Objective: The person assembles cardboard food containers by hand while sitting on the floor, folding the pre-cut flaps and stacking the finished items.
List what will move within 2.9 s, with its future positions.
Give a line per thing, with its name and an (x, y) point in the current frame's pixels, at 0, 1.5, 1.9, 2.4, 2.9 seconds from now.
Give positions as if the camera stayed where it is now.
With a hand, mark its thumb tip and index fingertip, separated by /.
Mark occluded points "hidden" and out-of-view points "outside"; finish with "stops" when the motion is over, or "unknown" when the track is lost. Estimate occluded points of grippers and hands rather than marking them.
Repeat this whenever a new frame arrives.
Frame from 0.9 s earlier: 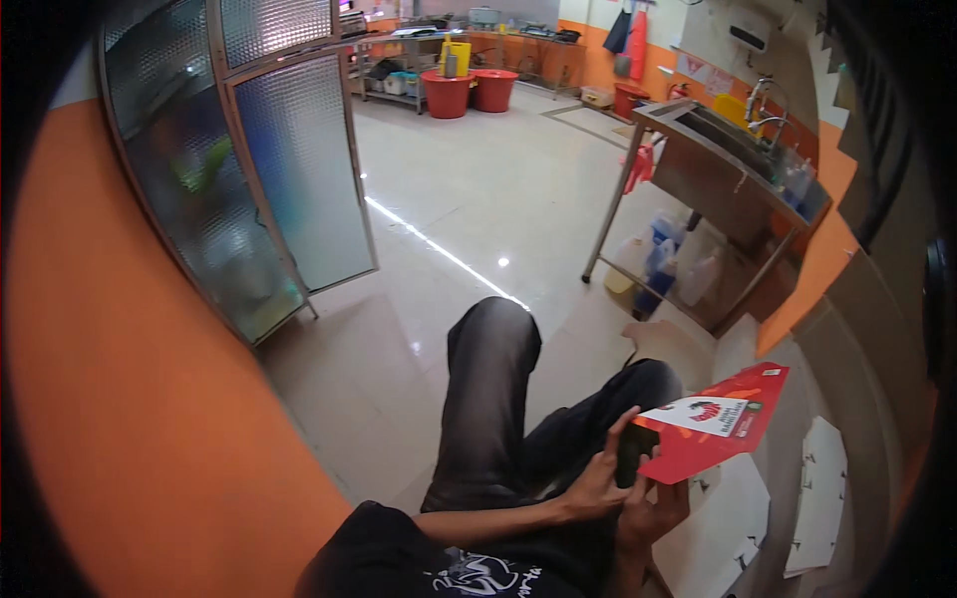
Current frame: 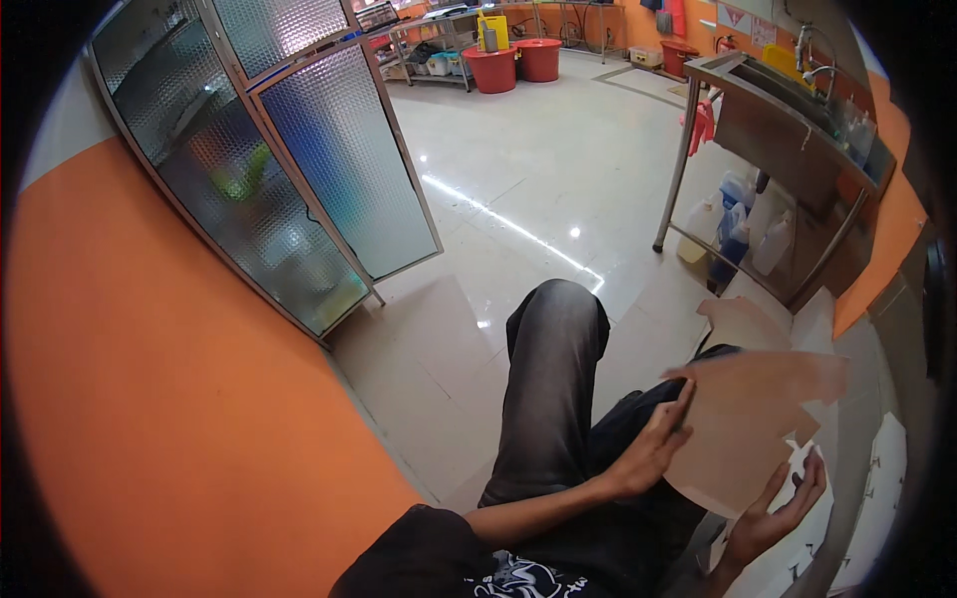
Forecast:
red printed cardboard food container: (740, 428) (698, 423) (693, 433) (693, 424) (693, 442)
left hand: (690, 432)/(690, 382) (707, 494)/(726, 463) (715, 497)/(733, 468) (712, 502)/(735, 469) (717, 514)/(742, 477)
right hand: (779, 467)/(808, 447) (762, 462)/(764, 456) (756, 460)/(760, 451) (741, 472)/(743, 467) (740, 478)/(739, 476)

